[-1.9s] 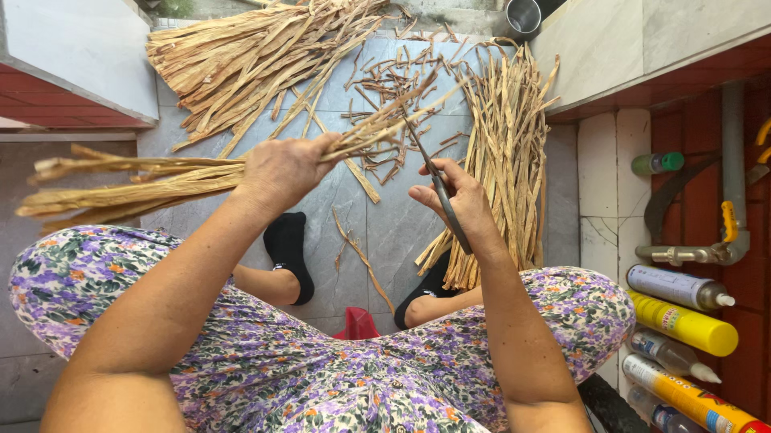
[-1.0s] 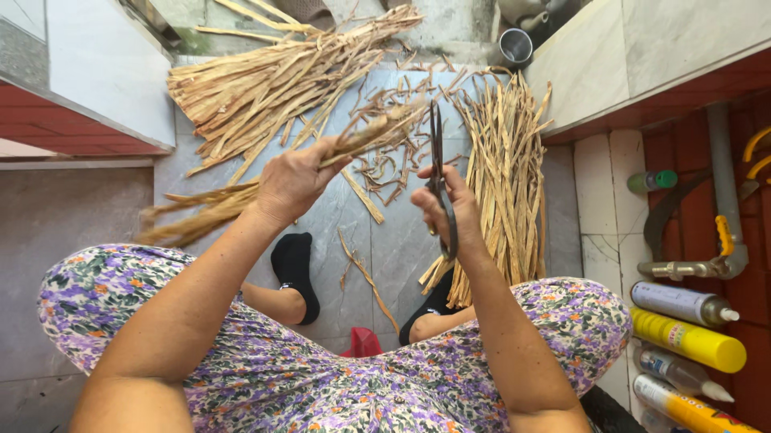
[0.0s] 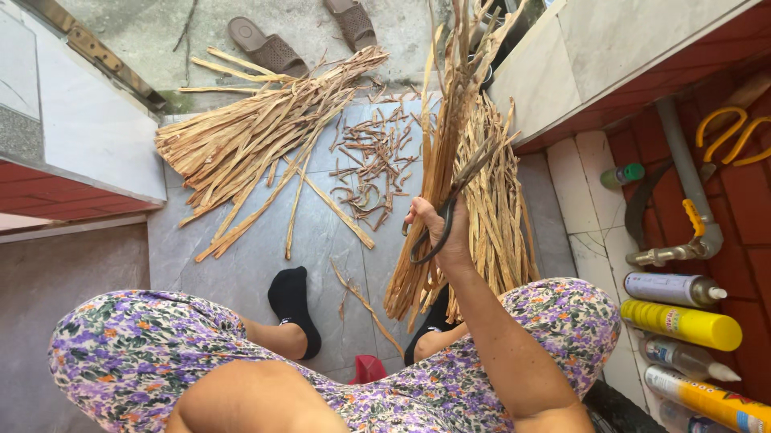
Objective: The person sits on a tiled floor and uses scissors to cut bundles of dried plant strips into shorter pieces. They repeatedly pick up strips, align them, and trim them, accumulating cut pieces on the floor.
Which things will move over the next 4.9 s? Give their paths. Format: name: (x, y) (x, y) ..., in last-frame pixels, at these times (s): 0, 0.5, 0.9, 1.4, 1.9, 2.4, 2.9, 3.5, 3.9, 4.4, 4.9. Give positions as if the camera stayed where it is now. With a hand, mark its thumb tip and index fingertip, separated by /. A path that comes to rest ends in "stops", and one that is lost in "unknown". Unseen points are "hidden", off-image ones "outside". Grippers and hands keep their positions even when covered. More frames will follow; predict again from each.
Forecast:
black metal scissors: (452, 202) (455, 200) (465, 200) (524, 196) (534, 210) (523, 221) (544, 195) (486, 205) (470, 198) (470, 181) (494, 189)
small bunch of dried strips: (441, 168) (447, 170) (459, 170) (516, 171) (533, 184) hidden hidden hidden hidden hidden hidden
small bunch of dried strips: hidden hidden hidden hidden hidden hidden hidden (292, 169) (307, 176) (294, 169) (281, 200)
left hand: (396, 273)/(369, 198) (352, 225)/(333, 189) (340, 210)/(329, 190) (360, 215)/(357, 212) (380, 196)/(388, 203) (343, 194)/(337, 192) (271, 195)/(235, 166) (301, 187)/(271, 153) (323, 210)/(300, 174) (305, 190)/(298, 184) (290, 217)/(284, 219)
right hand: (419, 199)/(423, 192) (421, 198)/(428, 192) (432, 197)/(439, 192) (487, 185)/(505, 176) (516, 210)/(538, 209) (505, 216)/(535, 221) (520, 206)/(540, 185) (464, 199)/(479, 179) (449, 200)/(461, 179) (449, 194)/(461, 173) (471, 199)/(484, 178)

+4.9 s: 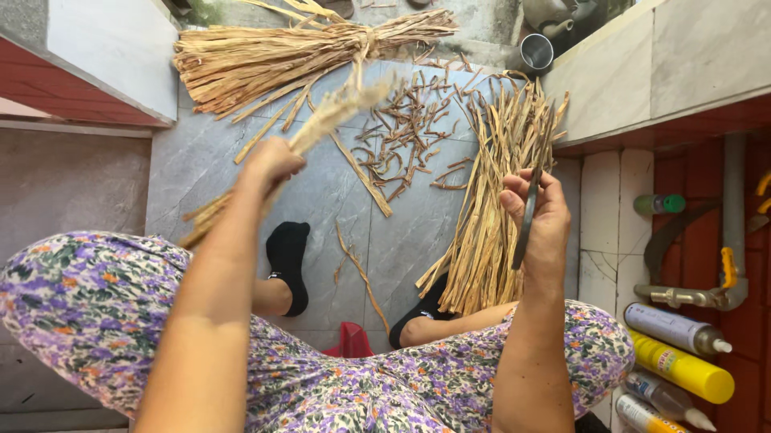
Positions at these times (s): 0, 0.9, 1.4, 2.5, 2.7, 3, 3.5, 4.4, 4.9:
black metal scissors: (534, 186) (532, 193) (498, 189) (410, 214) (401, 220) (378, 234) (400, 251) (374, 265) (459, 205)
small bunch of dried strips: (295, 147) (272, 139) (272, 121) (351, 149) (347, 124) (306, 131) (322, 154) (318, 146) (326, 153)
left hand: (302, 167)/(295, 168) (307, 149)/(301, 147) (324, 149)/(323, 134) (385, 154)/(386, 153) (364, 109)/(372, 124) (285, 26)/(294, 52) outside/(118, 21) (301, 84)/(325, 95) (362, 142)/(368, 143)
right hand: (505, 192)/(525, 172) (504, 197)/(521, 181) (470, 200)/(486, 181) (377, 237)/(404, 198) (372, 240)/(385, 211) (351, 258)/(355, 238) (380, 271)/(379, 256) (351, 281)/(365, 259) (431, 211)/(448, 193)

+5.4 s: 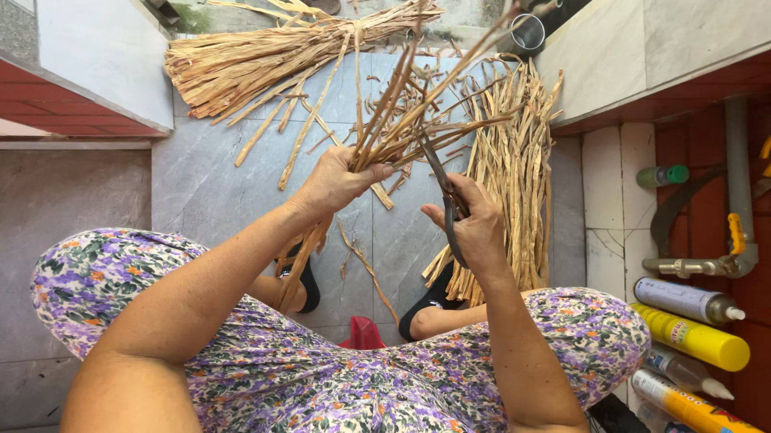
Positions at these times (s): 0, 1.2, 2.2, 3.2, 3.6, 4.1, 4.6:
black metal scissors: (445, 192) (466, 187) (489, 181) (452, 198) (450, 199) (449, 200) (472, 191)
small bunch of dried strips: (355, 162) (342, 154) (338, 160) (336, 166) (329, 165) (334, 175) (331, 167)
left hand: (391, 168)/(392, 164) (370, 150)/(365, 154) (367, 162)/(366, 155) (369, 170)/(369, 151) (367, 165)/(364, 148) (373, 176)/(373, 156) (365, 169)/(366, 151)
right hand: (422, 212)/(445, 180) (465, 194)/(447, 186) (481, 181)/(470, 173) (425, 210)/(440, 186) (424, 212)/(437, 190) (422, 212)/(436, 189) (456, 195)/(455, 182)

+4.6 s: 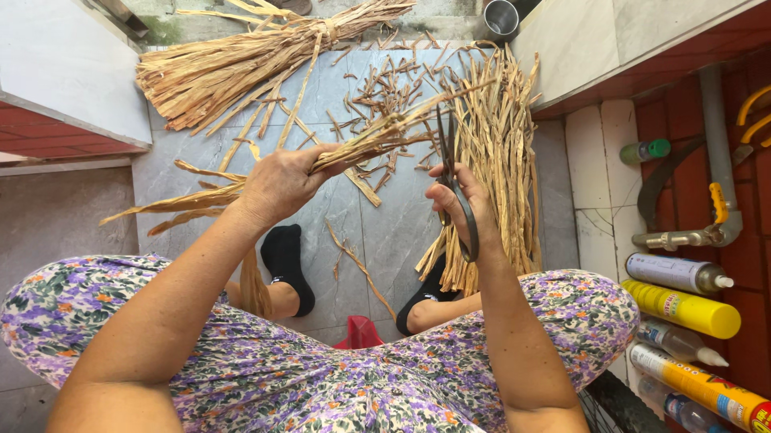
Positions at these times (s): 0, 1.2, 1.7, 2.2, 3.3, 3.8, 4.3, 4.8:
black metal scissors: (452, 180) (438, 196) (414, 188) (414, 191) (449, 173) (427, 186) (432, 182) (429, 190)
small bunch of dried strips: (307, 168) (292, 151) (293, 158) (296, 158) (293, 153) (293, 158) (296, 159) (286, 150)
left hand: (342, 168)/(342, 149) (327, 146)/(330, 143) (335, 154)/(342, 135) (341, 162)/(352, 149) (331, 148)/(328, 159) (333, 160)/(336, 160) (336, 162)/(339, 163) (325, 146)/(327, 139)
right hand: (435, 185)/(435, 173) (413, 204)/(421, 188) (394, 200)/(396, 192) (396, 202)/(398, 191) (428, 179)/(429, 176) (410, 197)/(411, 187) (413, 191)/(416, 187) (409, 201)/(411, 197)

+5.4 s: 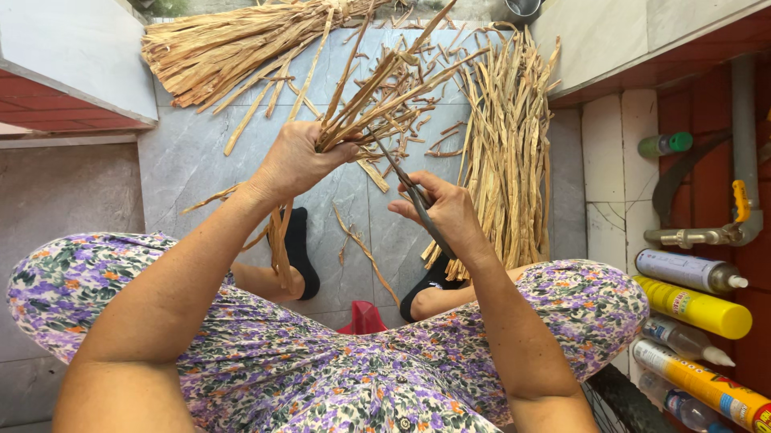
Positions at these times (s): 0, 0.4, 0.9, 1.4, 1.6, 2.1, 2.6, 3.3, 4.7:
black metal scissors: (413, 196) (452, 167) (438, 173) (433, 192) (415, 192) (447, 169) (436, 169) (462, 167) (432, 182)
small bunch of dried strips: (319, 144) (294, 130) (300, 141) (272, 123) (281, 129) (299, 135) (321, 157) (308, 143) (368, 115)
left hand: (356, 151)/(356, 138) (331, 127)/(335, 122) (339, 143)/(344, 139) (309, 100)/(311, 93) (320, 116)/(326, 113) (334, 137)/(337, 132) (357, 165)/(351, 157) (347, 148)/(345, 150) (383, 71)/(392, 91)
right hand: (389, 206)/(402, 192) (428, 176)/(431, 172) (421, 176)/(420, 177) (424, 187)/(417, 181) (407, 189)/(399, 182) (426, 174)/(430, 164) (433, 174)/(413, 164) (451, 164)/(443, 156) (392, 215)/(424, 152)

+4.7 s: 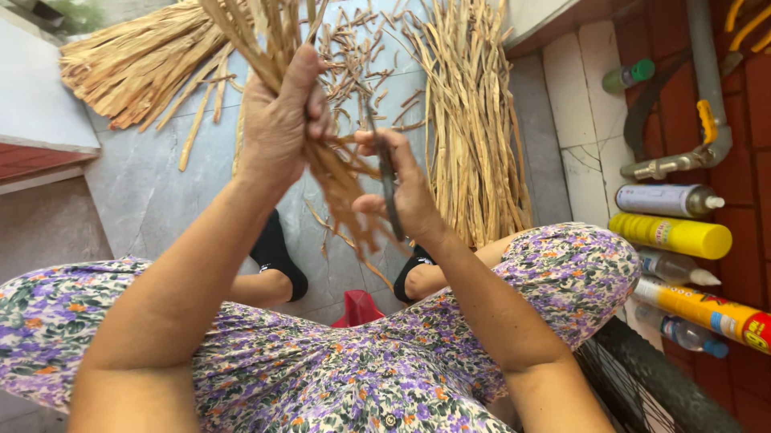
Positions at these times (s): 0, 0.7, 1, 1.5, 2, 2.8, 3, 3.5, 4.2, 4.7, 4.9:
black metal scissors: (385, 166) (475, 141) (552, 94) (486, 154) (509, 79) (375, 129) (379, 99) (402, 26) (417, 150) (390, 131) (382, 129)
small bunch of dried strips: (299, 108) (459, 94) (557, 63) (484, 121) hidden hidden hidden hidden hidden hidden hidden
large tied bundle of dried strips: (163, 54) (163, 54) (163, 54) (163, 54) (163, 54) (211, 48) (231, 39) (283, 69) (295, 156) (284, 146) (287, 116)
left hand: (302, 58)/(321, 77) (454, 80)/(437, 38) (448, 247)/(467, 196) (435, 193)/(436, 176) outside (243, 80)/(223, 56) (243, 78)/(230, 64) (264, 175)/(258, 128) (341, 81)/(346, 73) (345, 65)/(325, 36) (361, 69)/(316, 41)
right hand: (350, 208)/(372, 135) (463, 122)/(470, 113) (530, 90)/(564, 78) (470, 147)/(504, 147) (490, 71)/(515, 68) (358, 131)/(367, 125) (359, 101)/(369, 92) (346, 43)/outside (371, 135)/(402, 110) (345, 130)/(373, 108) (336, 139)/(372, 106)

